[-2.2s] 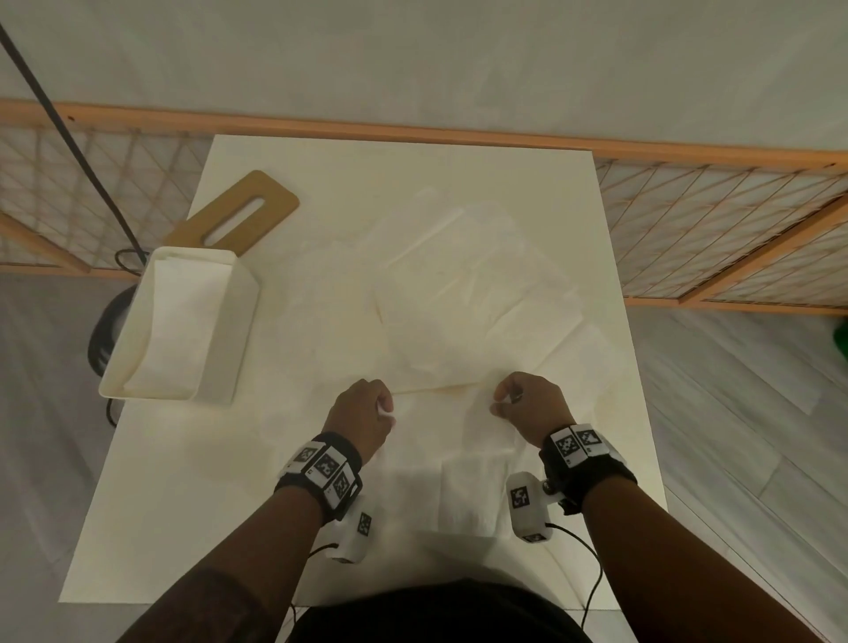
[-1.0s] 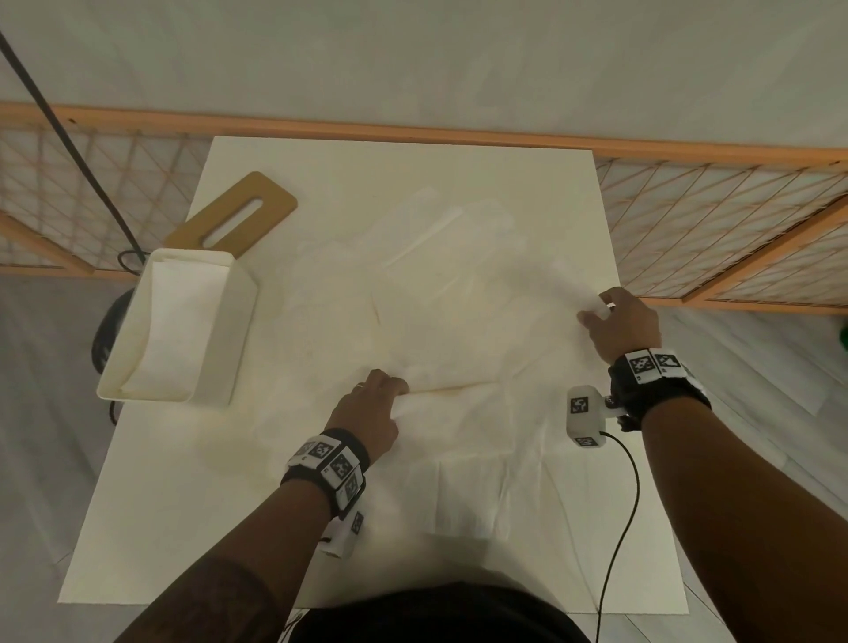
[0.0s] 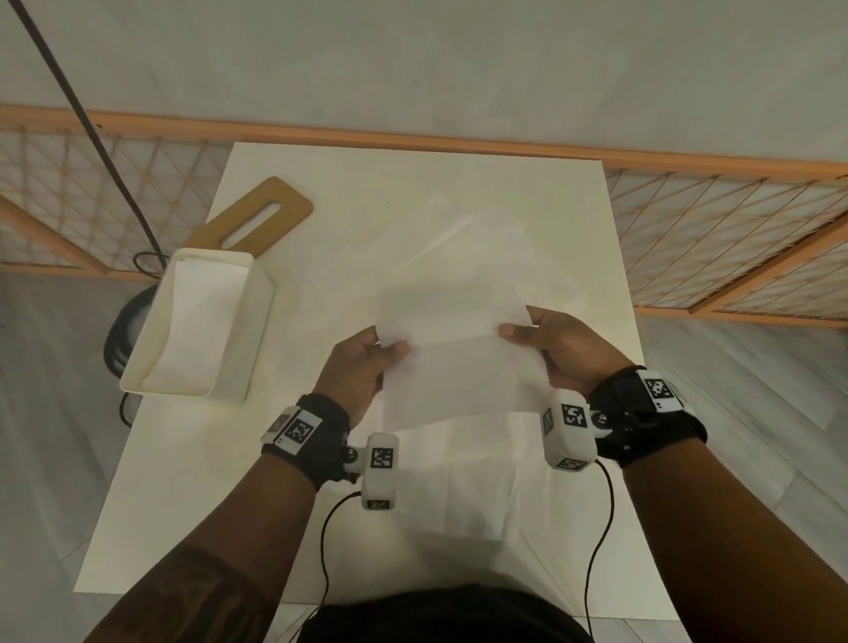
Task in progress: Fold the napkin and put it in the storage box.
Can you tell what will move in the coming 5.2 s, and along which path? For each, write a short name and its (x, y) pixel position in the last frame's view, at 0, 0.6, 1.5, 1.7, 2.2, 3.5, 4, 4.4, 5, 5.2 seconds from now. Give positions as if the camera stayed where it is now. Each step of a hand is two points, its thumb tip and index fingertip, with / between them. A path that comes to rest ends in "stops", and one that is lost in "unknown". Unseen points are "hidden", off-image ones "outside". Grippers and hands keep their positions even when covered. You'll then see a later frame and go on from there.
white paper napkin: (454, 347) (444, 370) (458, 420) (453, 421) (453, 426) (453, 426) (453, 426) hidden hidden hidden
white paper napkin: hidden hidden (468, 324) (468, 324) (468, 324) (513, 322) (453, 360) (446, 370) (459, 420) (455, 423)
left hand: (406, 348)/(411, 333) (392, 363)/(399, 349) (398, 418)/(408, 413) (395, 420)/(406, 416) (401, 420)/(414, 402) (398, 307)/(448, 332) (393, 353)/(398, 341) (385, 368)/(400, 357) (401, 414)/(404, 408) (402, 418)/(404, 413)
right hand: (501, 331)/(489, 324) (502, 363)/(500, 355) (511, 423)/(500, 403) (505, 425)/(499, 405) (521, 364)/(525, 360) (532, 290)/(509, 283) (504, 345)/(493, 329) (509, 360)/(507, 363) (513, 416)/(502, 402) (509, 423)/(501, 408)

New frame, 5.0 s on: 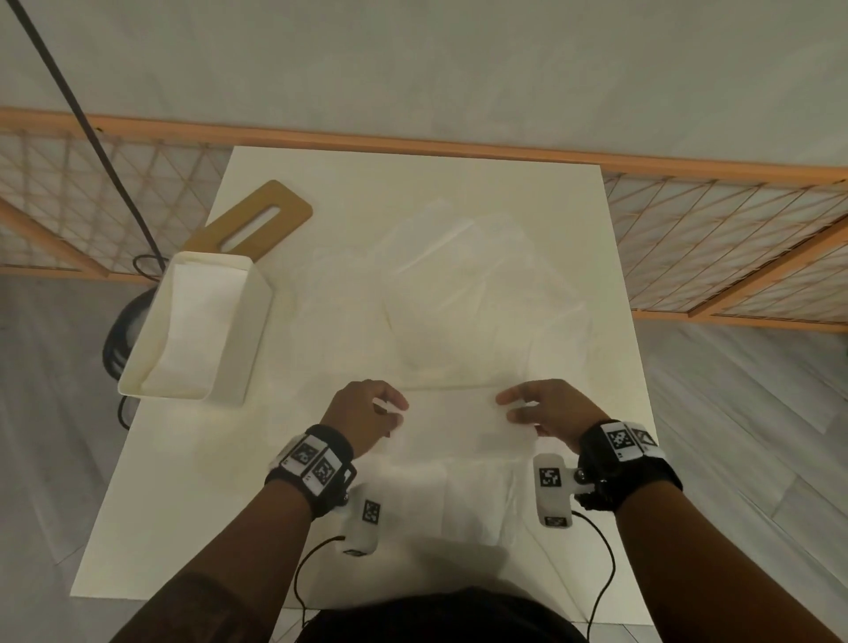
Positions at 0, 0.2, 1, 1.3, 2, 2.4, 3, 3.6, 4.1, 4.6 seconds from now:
white paper napkin: (457, 424) (453, 427) (434, 421) stops
white paper napkin: hidden hidden (352, 327) (352, 327) (352, 327) (352, 327) (352, 327) (360, 333) (392, 321) (446, 336)
left hand: (398, 418)/(402, 412) (400, 422)/(402, 417) (396, 422)/(414, 395) (396, 420)/(414, 392) (404, 418)/(414, 391) (405, 417)/(413, 388) (404, 419)/(412, 389) (404, 420)/(412, 391) (394, 373)/(406, 375) (401, 324)/(404, 321)
right hand: (511, 420)/(500, 406) (506, 427)/(499, 411) (433, 362)/(457, 341) (427, 371)/(433, 320) (444, 372)/(431, 342) (438, 345)/(433, 341) (423, 351)/(420, 347) (424, 348)/(420, 350) (461, 336)/(450, 337) (507, 313)/(489, 295)

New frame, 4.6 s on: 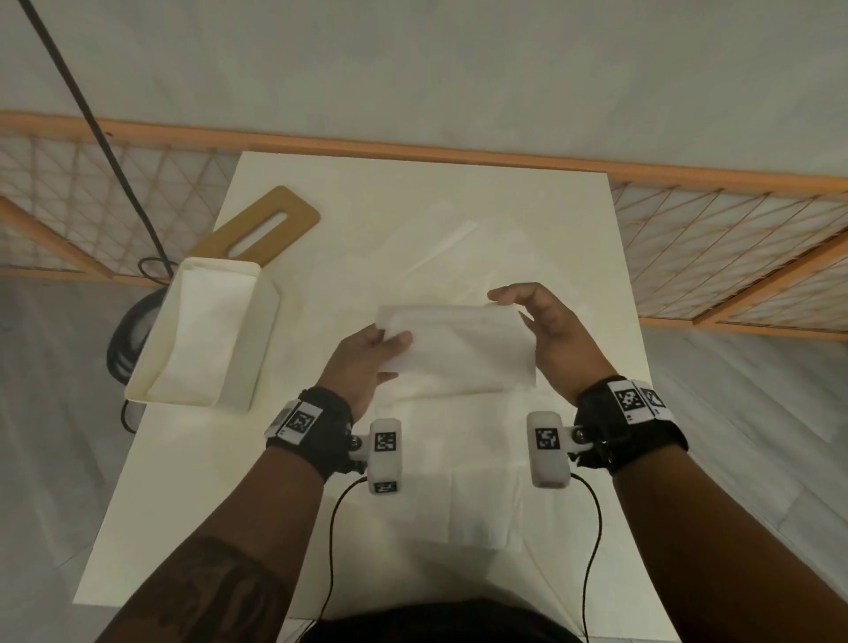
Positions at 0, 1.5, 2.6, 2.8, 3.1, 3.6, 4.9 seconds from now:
white paper napkin: (457, 347) (454, 410) (436, 434) stops
white paper napkin: hidden hidden hidden hidden hidden (389, 327) (422, 307)
left hand: (410, 333)/(412, 330) (400, 398)/(400, 398) (407, 426)/(414, 408) (409, 424)/(412, 392) (406, 413)/(403, 387) (380, 387)/(375, 358) (393, 403)/(369, 361)
right hand: (517, 323)/(499, 305) (504, 389)/(494, 389) (503, 414)/(504, 405) (435, 386)/(439, 367) (435, 377)/(431, 372) (413, 380)/(429, 359) (472, 301)/(481, 296)

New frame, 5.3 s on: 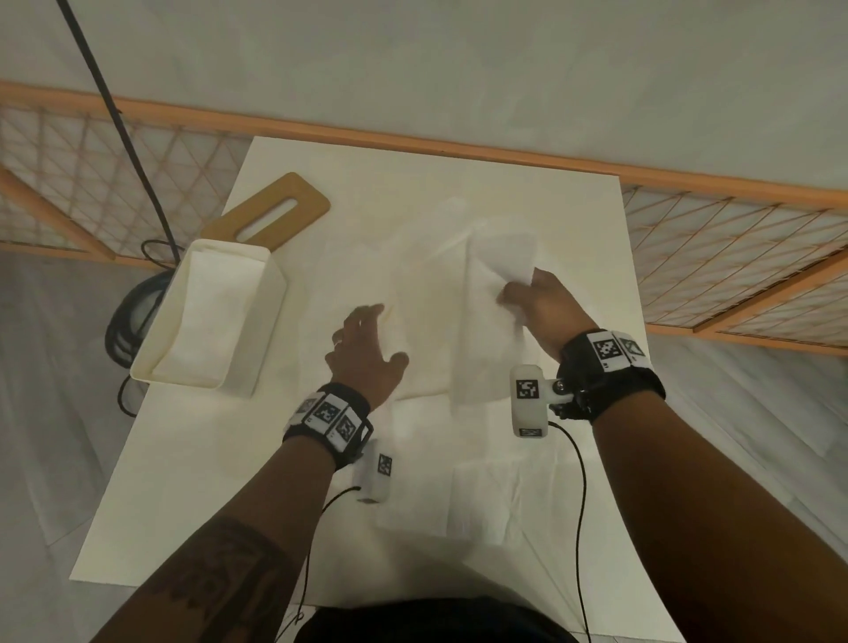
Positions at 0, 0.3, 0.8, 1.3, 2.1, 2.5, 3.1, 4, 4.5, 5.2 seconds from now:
white paper napkin: (494, 312) (469, 324) (425, 316) (467, 299) (467, 354) (473, 386) (472, 430) (428, 416) stops
white paper napkin: hidden hidden hidden hidden hidden hidden (349, 337) (343, 326) (344, 336) (434, 334)
left hand: (402, 354)/(380, 306) (442, 329)/(429, 260) (364, 297)/(349, 302) (466, 303)/(446, 266) (406, 348)/(418, 334) (392, 367)/(418, 366) (415, 429)/(418, 426) (348, 340)/(343, 333) (336, 352)/(331, 334) (365, 319)/(378, 316)
right hand: (499, 296)/(488, 293) (483, 308)/(468, 298) (505, 288)/(498, 293) (494, 291)/(481, 292) (512, 347)/(500, 339) (550, 370)/(517, 364) (519, 427)/(510, 421) (488, 390)/(484, 385) (409, 318)/(407, 344) (468, 342)/(454, 330)

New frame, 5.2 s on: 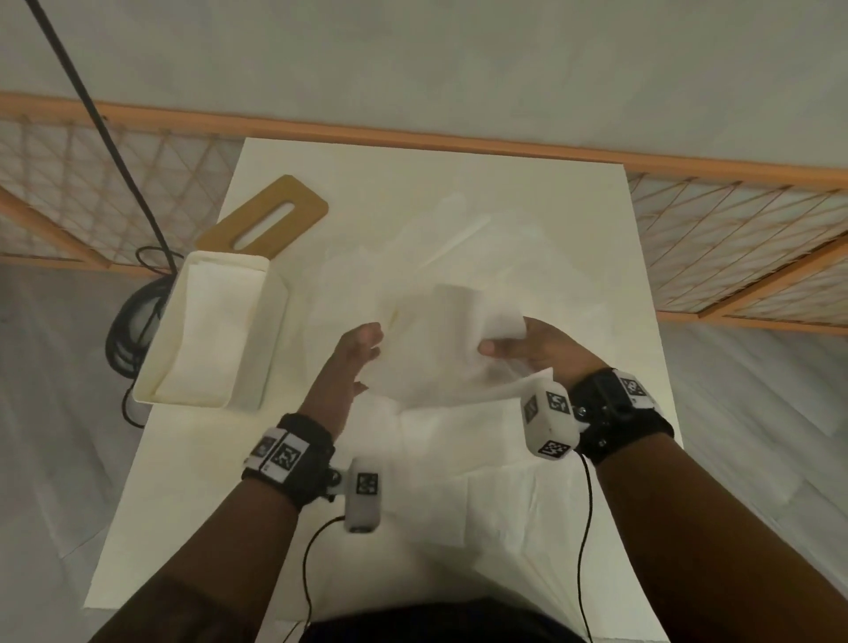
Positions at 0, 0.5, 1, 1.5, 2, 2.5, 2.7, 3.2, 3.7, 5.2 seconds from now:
white paper napkin: (448, 347) (470, 360) (483, 381) (498, 433) (483, 434) (467, 432) (467, 432) (467, 432) hidden hidden
white paper napkin: hidden hidden hidden hidden (462, 339) (462, 339) (458, 338) (492, 313) (496, 383) (481, 412)
left hand: (375, 334)/(386, 326) (426, 365)/(426, 351) (403, 377)/(420, 365) (424, 413)/(437, 411) (414, 423)/(425, 419) (448, 441)/(439, 396) (445, 439)/(437, 396) (449, 437)/(437, 394) (476, 350)/(464, 298) (419, 406)/(422, 397)
right hand: (482, 351)/(466, 338) (515, 362)/(502, 354) (542, 363)/(521, 358) (539, 414)/(530, 405) (527, 413)/(520, 412) (490, 346)/(525, 328) (487, 343)/(514, 336) (538, 284)/(532, 273) (492, 314)/(473, 314) (533, 398)/(524, 377)

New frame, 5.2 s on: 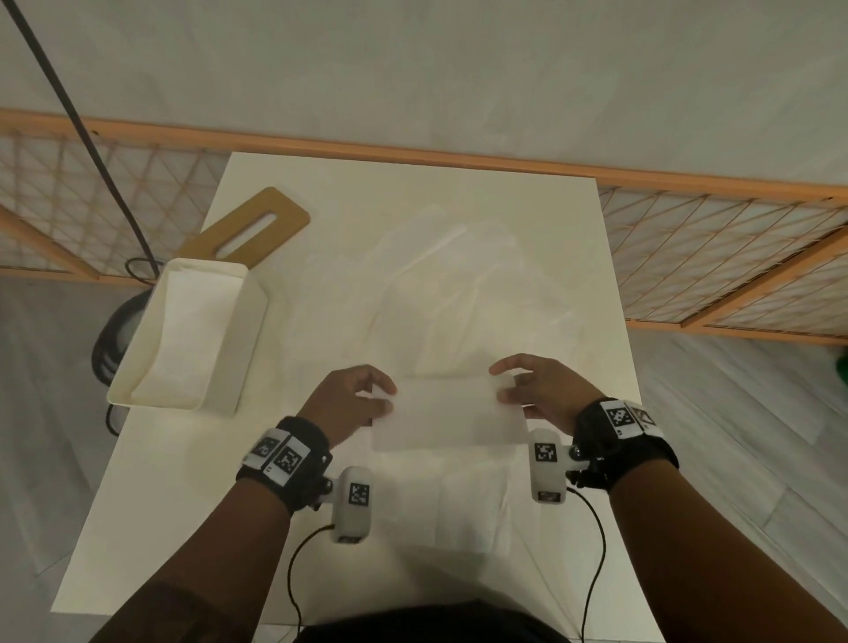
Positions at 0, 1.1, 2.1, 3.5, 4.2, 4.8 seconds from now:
white paper napkin: (448, 412) (428, 435) (428, 435) hidden hidden hidden
white paper napkin: (431, 318) (425, 331) (435, 356) (456, 405) (445, 433) (406, 439)
left hand: (390, 407)/(391, 398) (393, 439)/(394, 429) (400, 332)/(402, 322) (389, 374)/(395, 396) (398, 444)/(392, 434) (399, 446)/(407, 404)
right hand: (500, 399)/(493, 378) (460, 370)/(473, 366) (481, 302)/(474, 314) (523, 373)/(498, 387) (491, 424)/(479, 408) (411, 352)/(418, 336)

